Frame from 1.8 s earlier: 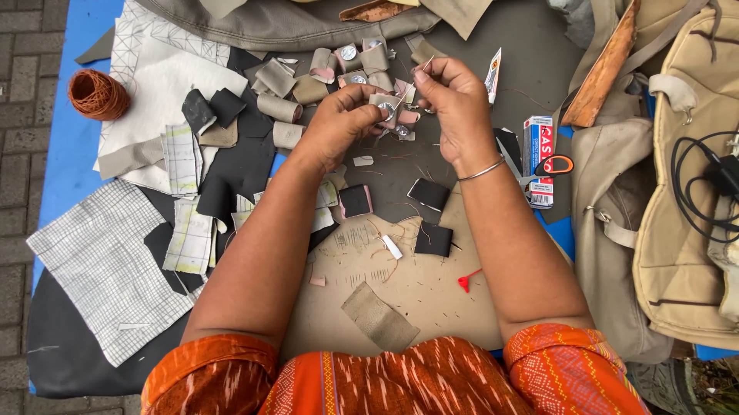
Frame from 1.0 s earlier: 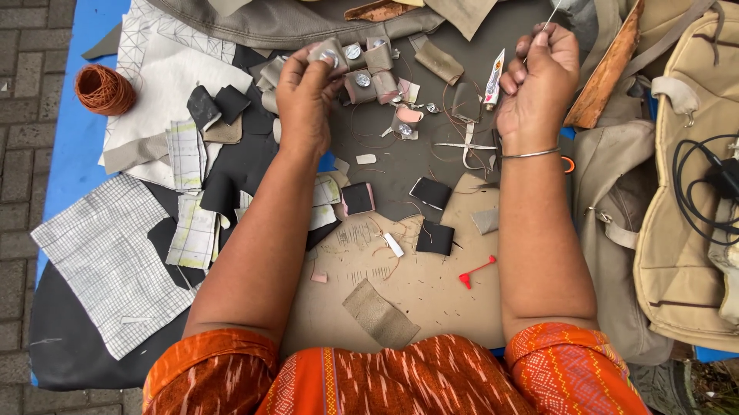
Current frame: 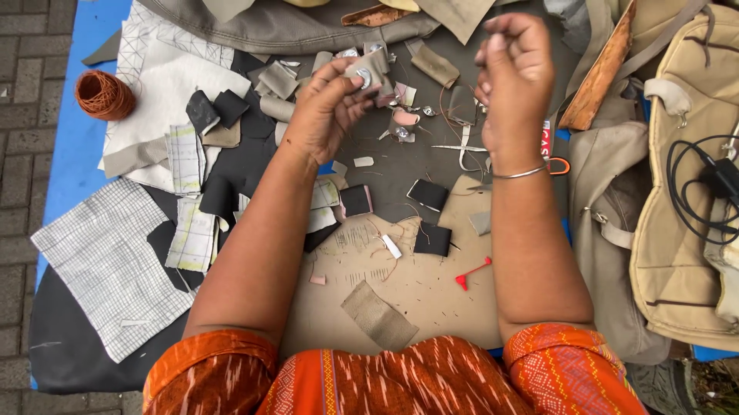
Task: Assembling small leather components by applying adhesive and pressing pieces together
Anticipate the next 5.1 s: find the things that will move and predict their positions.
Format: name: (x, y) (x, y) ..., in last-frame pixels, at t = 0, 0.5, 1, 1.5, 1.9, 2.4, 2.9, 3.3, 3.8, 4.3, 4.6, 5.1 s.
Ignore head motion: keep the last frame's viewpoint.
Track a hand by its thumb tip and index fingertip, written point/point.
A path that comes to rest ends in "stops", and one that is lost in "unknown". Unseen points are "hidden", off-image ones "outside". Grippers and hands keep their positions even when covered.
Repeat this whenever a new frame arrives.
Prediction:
sewing needle with thread: (417, 64) (399, 84) (384, 101) (381, 99) (379, 97) (377, 100) (394, 93) (409, 70) (392, 69) (394, 73) (391, 77) (389, 80)
left hand: (363, 83)/(360, 66) (356, 70)/(351, 53) (371, 89)/(364, 71) (368, 86)/(365, 67) (358, 81)/(361, 66) (364, 80)/(363, 69) (372, 82)/(369, 65) (370, 80)/(371, 71) (365, 79)/(371, 54) (370, 76)/(372, 78) (367, 74)/(366, 82) (364, 74)/(364, 79)
right hand: (491, 36)/(493, 28) (394, 101)/(387, 89) (389, 104)/(387, 101) (388, 101)/(387, 101) (383, 105)/(385, 105) (382, 109)/(379, 105) (404, 92)/(400, 90) (419, 81)/(413, 77) (405, 88)/(398, 84) (404, 91)/(396, 89) (401, 94)/(394, 91) (397, 97)/(392, 92)

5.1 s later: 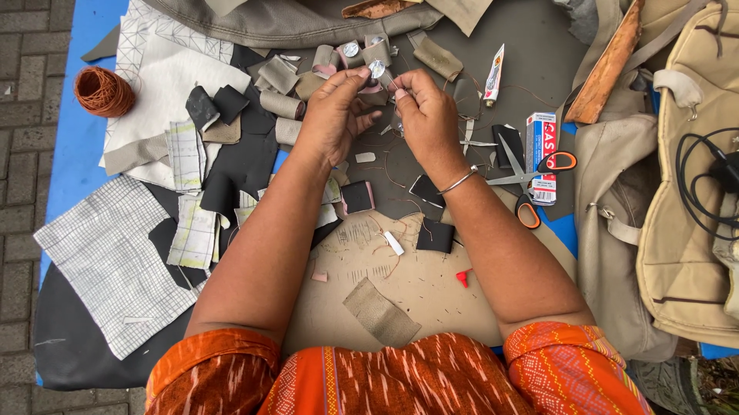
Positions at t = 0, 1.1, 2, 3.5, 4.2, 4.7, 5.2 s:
grey leather loop with silver snap: (372, 85) (376, 87) (385, 83) (384, 82) (376, 84) (377, 81) (382, 113)
sewing needle with thread: (391, 77) hidden (414, 47) hidden hidden hidden (428, 58)
left hand: (366, 71)/(366, 76) (370, 76)/(372, 82) (384, 97)/(378, 66) (381, 81)/(384, 75) (376, 88)/(374, 81) (379, 91)/(373, 68) (375, 95)/(374, 86)
right hand: (400, 94)/(394, 89) (393, 86)/(391, 78) (414, 69)/(413, 70) (402, 80)/(407, 76) (391, 88)/(399, 75) (394, 91)/(394, 79) (436, 67)/(430, 61)

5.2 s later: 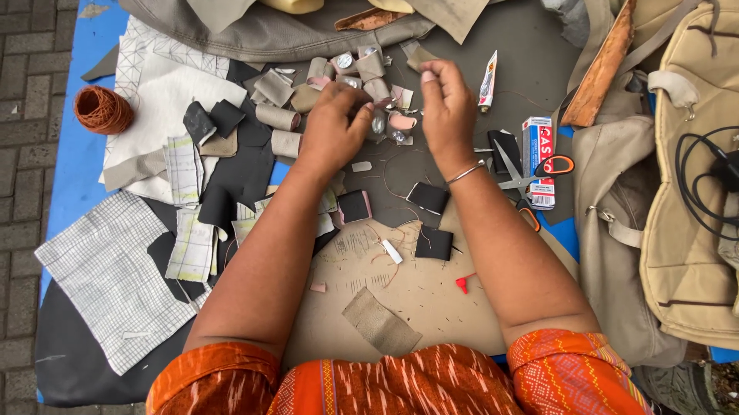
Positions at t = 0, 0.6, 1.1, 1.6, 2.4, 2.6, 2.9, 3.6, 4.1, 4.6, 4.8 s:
grey leather loop with silver snap: (376, 122) (368, 123) (368, 123) (368, 123) (368, 123) (368, 123) (368, 123) (368, 123) (361, 113) (368, 126) (368, 126)
sewing needle with thread: (420, 67) (397, 88) (403, 92) (398, 95) (387, 100) (380, 103) (392, 86) (403, 93) (409, 104) stops
rolled grey leather loop with pink lining: (320, 71) (319, 76) (318, 81) (341, 80) (328, 73) (318, 68) stops
rolled grey leather loop with pink lining: (277, 116) (277, 116) hidden hidden hidden hidden (289, 73) (292, 78) stops
grey leather loop with silver snap: (350, 83) (350, 83) (350, 83) (350, 83) (350, 83) (350, 83) (350, 83) (350, 83) (350, 83) (354, 77) (367, 84)
curled grey and pink leather piece: (401, 123) (401, 123) (401, 123) (401, 123) (401, 123) (401, 123) (401, 123) (401, 123) (401, 123) (401, 123) (397, 147)
left hand: (369, 105)/(368, 96) (348, 98)/(335, 76) (333, 100)/(310, 49) (324, 57)/(339, 69) (344, 83)/(324, 48) (306, 62)/(304, 39) (299, 82)/(298, 50) (339, 112)/(331, 89) (342, 109)/(341, 76) (355, 101)/(348, 57) (369, 106)/(351, 45)
right hand: (428, 76)/(422, 70) (414, 90)/(412, 85) (424, 78)/(418, 73) (382, 104)/(375, 99) (411, 85)/(402, 78) (407, 87)/(400, 83) (422, 81)/(413, 77) (424, 86)/(416, 82) (441, 100)/(418, 68) (451, 138)/(447, 145) (411, 85)/(408, 70)

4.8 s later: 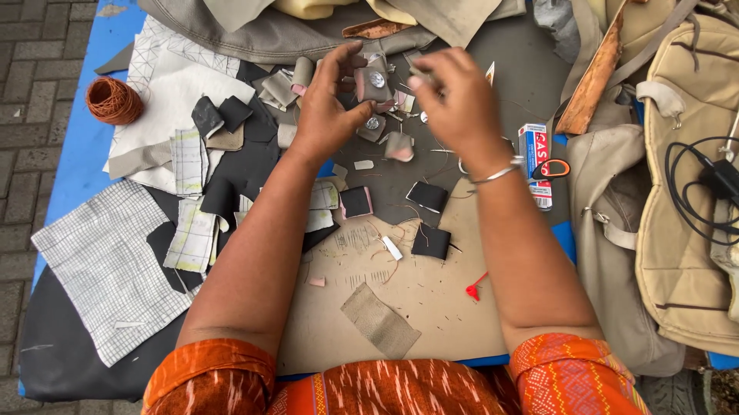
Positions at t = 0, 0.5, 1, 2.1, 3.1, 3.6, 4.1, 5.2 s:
grey leather loop with silver snap: (372, 83) (366, 76) (355, 95) (342, 74) (354, 92) (356, 91) (355, 92) (342, 76)
left hand: (373, 105)/(358, 45) (365, 99)/(354, 44) (366, 112)/(359, 76) (349, 81)/(298, 46) (368, 110)/(357, 76) (367, 111)/(358, 76) (367, 112)/(358, 76) (355, 91)/(341, 62)
right hand: (415, 82)/(412, 69) (441, 77)/(437, 71) (404, 117)/(399, 100) (404, 118)/(401, 100) (405, 117)/(399, 102) (405, 116)/(399, 102) (405, 117)/(399, 102) (404, 100)/(403, 94)

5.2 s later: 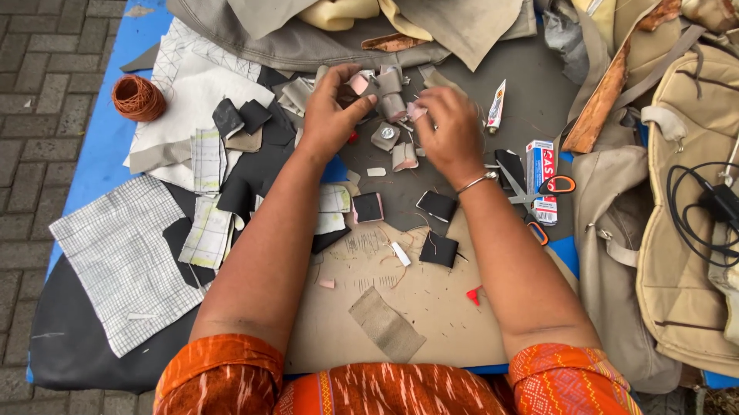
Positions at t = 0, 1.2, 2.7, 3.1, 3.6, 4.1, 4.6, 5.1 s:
grey leather loop with silver snap: (361, 84) (368, 93) (363, 89) (366, 90) (378, 106) (381, 108) (381, 88) (394, 103)
small silver snap button: hidden hidden hidden hidden (395, 110) (397, 108) (384, 91) (395, 110)
left hand: (373, 99)/(361, 71) (376, 110)/(372, 75) (374, 107)/(367, 75) (374, 109)/(371, 77) (383, 126)/(384, 90) (384, 125)/(385, 92) (374, 100)/(365, 83) (387, 116)/(382, 78)
right hand: (419, 111)/(418, 104) (424, 125)/(428, 114) (425, 125)/(430, 112) (428, 119)/(432, 108) (394, 119)/(394, 102) (402, 111)/(403, 105) (397, 120)/(386, 95) (395, 113)/(405, 88)

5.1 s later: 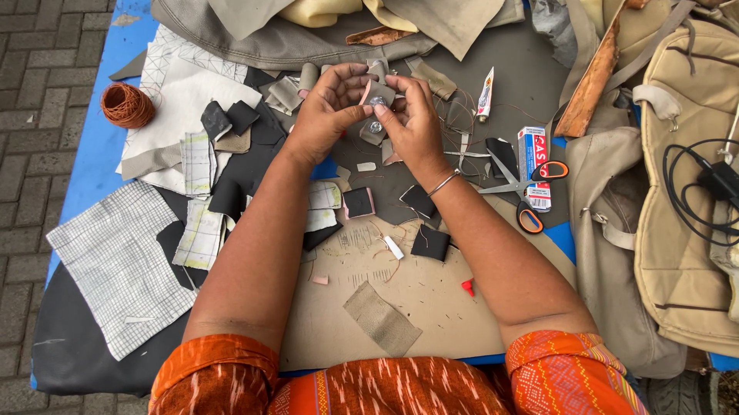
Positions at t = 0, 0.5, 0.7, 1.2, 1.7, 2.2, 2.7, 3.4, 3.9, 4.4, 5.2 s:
grey leather loop with silver snap: (374, 131) (374, 131) (374, 131) (374, 131) (374, 131) (374, 131) (374, 131) (374, 131) (374, 131) (381, 112) (377, 112)
grey leather loop with silver snap: (378, 96) (373, 94) (377, 101) (373, 99) (369, 102) (376, 99) (376, 105) (373, 105) (355, 100) hidden hidden
curled grey and pink leather piece: (391, 151) (391, 151) (391, 151) (391, 151) (391, 151) (391, 151) (391, 151) (391, 151) (391, 146) (392, 95) (377, 92)
left hand: (371, 109)/(364, 71) (367, 101)/(365, 77) (360, 89)/(368, 76) (373, 94)/(366, 89) (370, 96)/(362, 93) (354, 81)/(352, 92) (371, 91)/(366, 90) (359, 99)/(355, 94) (342, 85)/(336, 97) (389, 112)/(377, 81) (384, 108)/(368, 78)
right hand: (379, 106)/(388, 80) (383, 105)/(384, 84) (388, 102)/(381, 86) (381, 107)/(375, 93) (377, 110)/(373, 93) (384, 106)/(379, 88) (385, 106)/(378, 89) (382, 112)/(373, 95) (391, 156)/(383, 124) (410, 84)/(398, 89) (395, 100)/(387, 80)

